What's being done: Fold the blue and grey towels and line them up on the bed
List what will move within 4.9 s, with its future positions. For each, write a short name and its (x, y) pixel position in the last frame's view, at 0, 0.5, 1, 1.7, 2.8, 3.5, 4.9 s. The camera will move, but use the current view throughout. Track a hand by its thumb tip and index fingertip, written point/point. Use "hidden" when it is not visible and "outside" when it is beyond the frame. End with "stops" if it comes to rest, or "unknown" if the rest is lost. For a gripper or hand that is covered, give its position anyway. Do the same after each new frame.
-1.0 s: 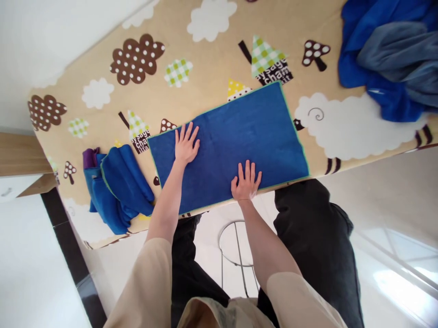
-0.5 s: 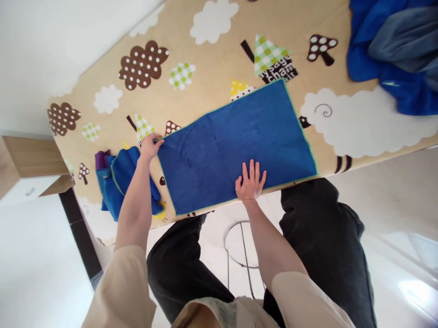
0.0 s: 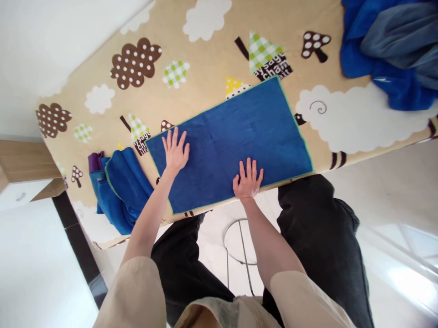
blue towel with green trim: (231, 147) (231, 147) (231, 147) (231, 147) (231, 147) (231, 147) (219, 150)
left hand: (186, 143)/(182, 132) (205, 131)/(198, 117) (165, 134)/(156, 124) (198, 179)/(190, 166) (205, 192)/(198, 178) (206, 150)/(208, 146) (198, 107)/(195, 101)
right hand: (237, 177)/(239, 161) (237, 177)/(239, 161) (237, 176)/(239, 160) (238, 176)/(239, 160) (238, 208)/(239, 203) (232, 193)/(233, 195) (237, 197)/(233, 198)

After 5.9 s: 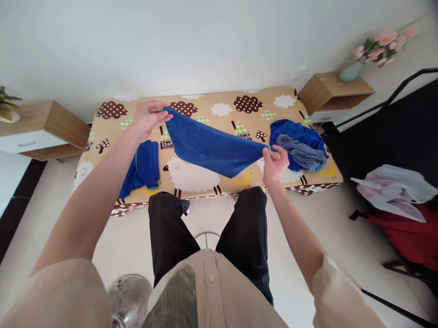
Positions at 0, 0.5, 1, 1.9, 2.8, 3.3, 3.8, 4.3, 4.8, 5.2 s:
blue towel with green trim: (214, 149) (203, 152) (210, 169) (207, 160) (209, 164) (207, 164) (208, 167) (208, 166) (207, 160) (207, 155)
left hand: (175, 109)/(169, 108) (147, 134)/(146, 131) (165, 153)/(161, 152) (180, 172)/(178, 171) unknown
right hand: (265, 147)/(269, 147) (263, 136)/(266, 136) (256, 152)/(262, 152) (234, 172)/(235, 172) (236, 186)/(239, 183) (232, 167)/(236, 171) (229, 149)/(231, 151) (230, 145)/(232, 147) (230, 141)/(233, 142) (207, 147)/(208, 142)

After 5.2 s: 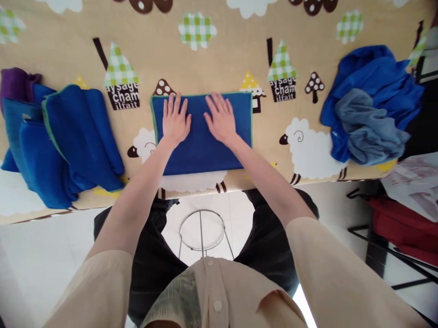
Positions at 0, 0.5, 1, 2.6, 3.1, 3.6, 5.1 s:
blue towel with green trim: (203, 134) (203, 134) (203, 134) (206, 165) (203, 168) (207, 162) (208, 157)
left hand: (192, 113)/(187, 99) (207, 133)/(202, 116) (208, 156)/(204, 141) (163, 187)/(163, 190) (168, 194)/(167, 191) (163, 182)/(169, 182) (159, 175)/(160, 176)
right hand: (206, 111)/(208, 97) (213, 126)/(216, 111) (213, 155)/(218, 139) (249, 182)/(247, 181) unknown

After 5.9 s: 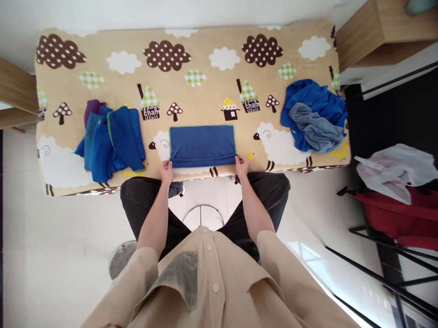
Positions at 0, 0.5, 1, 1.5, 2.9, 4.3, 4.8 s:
left hand: (170, 162)/(170, 162) (168, 162)/(168, 162) (168, 161)/(168, 161) (171, 162)/(169, 161) (175, 172)/(173, 165) (167, 161)/(168, 165) (170, 162)/(167, 164)
right hand: (236, 155)/(236, 158) (237, 156)/(236, 158) (237, 158)/(237, 158) (240, 157)/(239, 159) (233, 170)/(232, 161) (237, 159)/(237, 164) unknown

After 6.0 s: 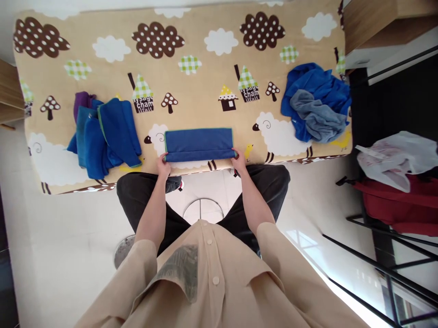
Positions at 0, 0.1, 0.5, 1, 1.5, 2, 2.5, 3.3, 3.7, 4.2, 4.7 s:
left hand: (168, 164)/(167, 154) (168, 163)/(167, 154) (166, 157)/(167, 158) (163, 154)/(166, 160) (166, 153)/(166, 160) (165, 153)/(163, 157) (163, 154)/(164, 155) (168, 164)/(167, 154) (168, 162)/(166, 154) unknown
right hand: (231, 159)/(231, 150) (231, 158)/(230, 150) (232, 151)/(234, 155) (235, 146)/(235, 155) (234, 146)/(236, 151) (234, 146)/(236, 151) (235, 149)/(233, 150) (233, 160)/(231, 150) (231, 157)/(231, 148) (234, 147)/(233, 150) (234, 146)/(233, 152)

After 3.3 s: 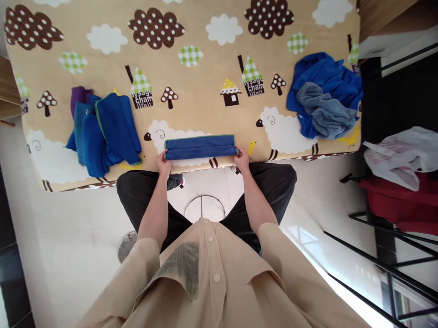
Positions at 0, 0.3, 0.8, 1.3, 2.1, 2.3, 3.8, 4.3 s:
blue towel with green trim: (200, 148) (200, 148) (201, 146) (201, 149) (201, 152) (195, 152) (120, 140) (119, 142)
right hand: (235, 157)/(233, 147) (234, 154)/(233, 144) (236, 144)/(236, 146) (237, 143)/(235, 148) (235, 148)/(237, 140) (225, 153)/(219, 144) (124, 164)/(132, 152) (131, 161)/(137, 154)

